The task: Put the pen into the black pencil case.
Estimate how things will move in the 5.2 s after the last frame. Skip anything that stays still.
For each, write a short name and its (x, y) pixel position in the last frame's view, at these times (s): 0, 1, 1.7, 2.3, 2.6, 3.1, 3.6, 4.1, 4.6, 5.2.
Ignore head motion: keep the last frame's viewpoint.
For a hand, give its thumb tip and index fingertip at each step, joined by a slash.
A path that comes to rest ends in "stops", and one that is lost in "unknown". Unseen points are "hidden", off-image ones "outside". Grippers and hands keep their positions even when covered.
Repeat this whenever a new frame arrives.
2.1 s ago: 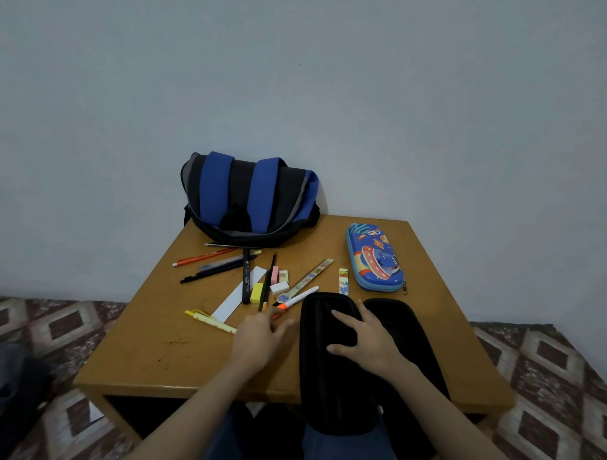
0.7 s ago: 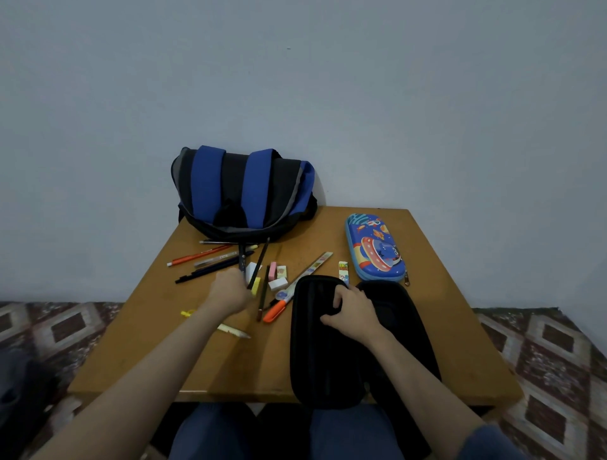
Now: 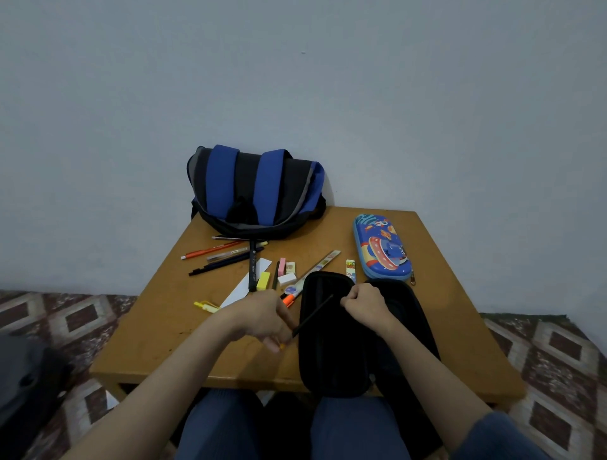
black pencil with orange end: (311, 316) hidden (350, 348) stops
black pencil with blue end: (308, 270) (308, 270) (308, 270) (301, 278) (296, 278) (278, 256) (303, 289) (310, 300) (319, 312) (315, 301)
left hand: (289, 338)/(301, 327) (328, 348)/(328, 342) (315, 308)/(321, 309) (279, 294)/(278, 291) (269, 290)/(270, 287) (244, 229)/(247, 227) (277, 258)/(278, 259) (280, 260)/(282, 263) (291, 262)/(292, 264) (285, 257)/(287, 259)
right hand: (344, 300)/(348, 306) (339, 312)/(340, 316) (335, 310)/(336, 290) (336, 310)/(337, 289) (337, 310)/(337, 290) (336, 309)/(336, 290) (337, 309)/(337, 291) (338, 309)/(337, 291) (337, 310)/(336, 291) (340, 302)/(336, 291)

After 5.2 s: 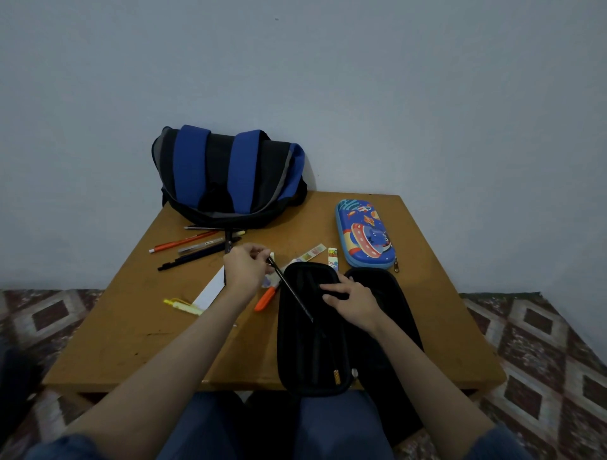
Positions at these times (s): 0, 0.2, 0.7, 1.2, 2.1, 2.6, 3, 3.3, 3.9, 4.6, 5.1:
black pencil with blue end: (294, 295) (296, 297) (298, 306) (318, 333) (324, 338) stops
dark green pencil: (248, 279) (248, 279) (248, 279) (248, 279) (249, 280) (274, 268) (304, 298) (315, 320) (321, 327) (325, 331) (323, 334)
left hand: (263, 248)/(265, 250) (267, 248)/(267, 251) (279, 256)/(278, 257) (305, 285)/(309, 278) (251, 285)/(244, 289) (283, 285)/(282, 283) (313, 315)/(308, 309) (308, 319)/(309, 331) (317, 319)/(311, 312) (312, 307)/(302, 293) (187, 264)/(189, 264)
right hand: (322, 294)/(318, 281) (322, 294)/(318, 281) (323, 289)/(317, 282) (326, 286)/(319, 281) (321, 294)/(321, 278) (319, 279)/(317, 281) (326, 272)/(320, 278) (326, 271)/(319, 277) (317, 295)/(333, 267) (312, 303)/(332, 268) (320, 284)/(332, 267)

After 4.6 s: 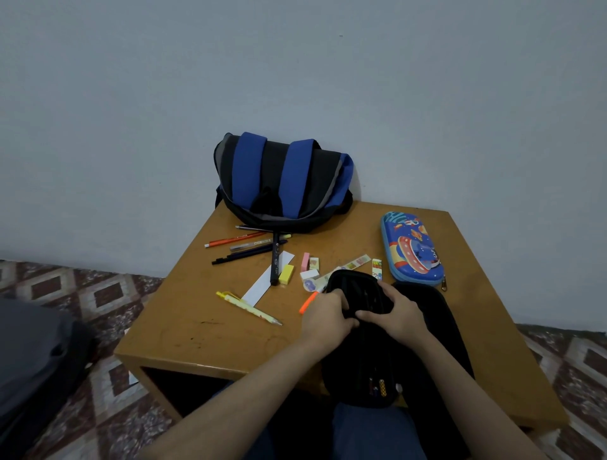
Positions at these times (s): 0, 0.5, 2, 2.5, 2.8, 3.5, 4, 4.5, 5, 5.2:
yellow mechanical pencil: (249, 308) (249, 308) (346, 303) (363, 329) (367, 347) (363, 356) stops
thin black pen: (256, 230) (256, 230) (256, 230) (256, 230) (256, 230) (256, 230) (256, 230) (262, 233) (268, 237) (279, 244)
left hand: (356, 316)/(346, 301) (240, 260)/(240, 261) (347, 296)/(337, 289) (354, 313)/(355, 332) (367, 330)/(361, 338) (284, 281)/(280, 278) (211, 282)/(195, 266) stops
right hand: (355, 312)/(376, 279) (365, 293)/(377, 279) (360, 305)/(375, 280) (370, 300)/(374, 278) (363, 306)/(375, 280) (354, 307)/(375, 280) (273, 250)/(271, 243) (227, 239)/(235, 224) (231, 247)/(232, 235) (239, 251)/(238, 243)

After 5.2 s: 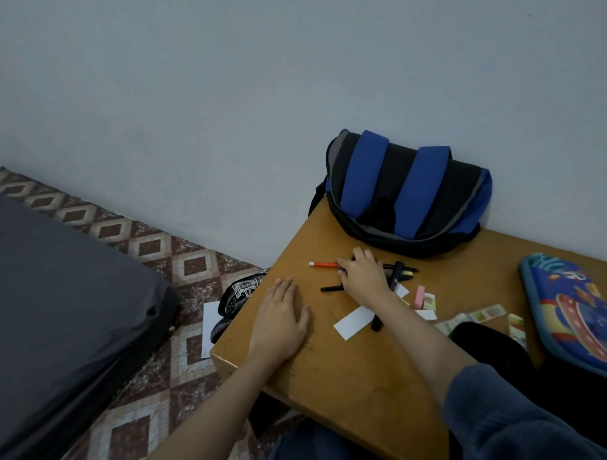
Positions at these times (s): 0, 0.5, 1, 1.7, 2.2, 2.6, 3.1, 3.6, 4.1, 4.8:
gray pen with yellow end: hidden (378, 274) (407, 266) (404, 318) (407, 323) stops
black click pen: (341, 287) (341, 287) (341, 287) (341, 287) (341, 287) (354, 280) (502, 273) outside (606, 398) (582, 430)
left hand: (310, 296)/(295, 271) (308, 297)/(293, 272) (306, 301)/(297, 279) (305, 301)/(298, 280) (305, 300)/(298, 280) (305, 302)/(298, 282) (421, 329)/(413, 306) (533, 432)/(530, 382) stops
right hand: (340, 266)/(337, 255) (346, 265)/(344, 258) (410, 226)/(408, 235) (392, 281)/(393, 267) (362, 280)/(348, 269) (363, 281)/(350, 268) (487, 247)/(486, 260) (580, 352)/(596, 318) (574, 367)/(592, 334) (564, 396)/(561, 350)

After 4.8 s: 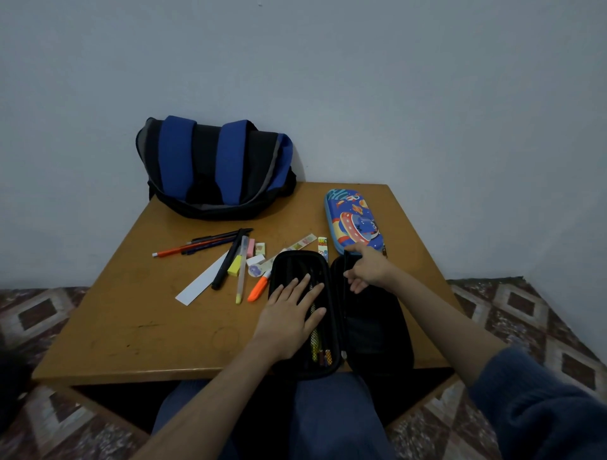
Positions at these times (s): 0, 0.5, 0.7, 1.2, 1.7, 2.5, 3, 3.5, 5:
black click pen: (346, 289) (344, 304) (344, 305) hidden hidden hidden hidden hidden hidden
dark blue pen: (211, 246) (211, 246) (211, 246) (211, 246) (211, 246) (207, 251) (195, 207) (329, 229) (349, 304)
left hand: (322, 304)/(322, 275) (322, 304)/(321, 275) (322, 304)/(321, 276) (216, 286)/(199, 261) (203, 295)/(166, 275) (202, 293)/(167, 275) (197, 292)/(167, 279) (288, 282)/(272, 251) (318, 300)/(311, 269)
right hand: (347, 276)/(345, 248) (343, 292)/(338, 263) (342, 294)/(338, 264) (283, 255)/(285, 264) (227, 249)/(224, 258) (211, 248)/(198, 237) (200, 215)/(198, 208) (331, 225)/(330, 193) (346, 283)/(346, 266)

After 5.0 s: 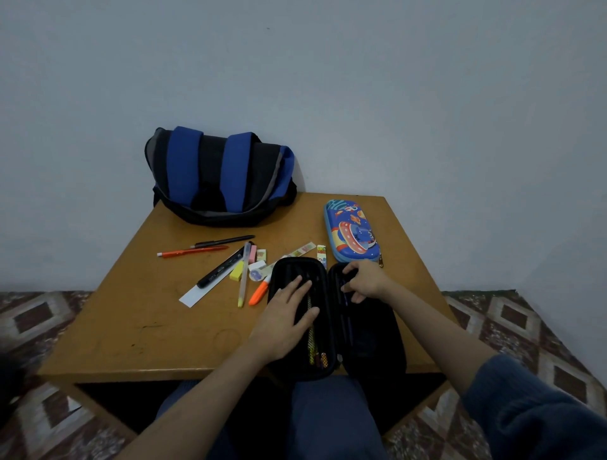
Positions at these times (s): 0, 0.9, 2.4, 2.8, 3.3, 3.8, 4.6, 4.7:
gray pen with yellow end: (244, 275) (243, 274) (369, 260) (364, 271) (352, 281) (352, 308) (354, 313) (355, 315)
left hand: (317, 304)/(311, 275) (214, 299)/(193, 276) (336, 325)/(330, 290) (336, 325)/(330, 290) (336, 325)/(330, 290) (335, 325)/(330, 291) (260, 282)/(250, 259) (218, 283)/(203, 264)
right hand: (343, 289)/(343, 272) (235, 258)/(249, 261) (373, 244)/(383, 222) (363, 257)/(371, 235) (353, 267)/(351, 245) (352, 288)/(346, 272) (345, 270)/(348, 259) (332, 262)/(332, 254)

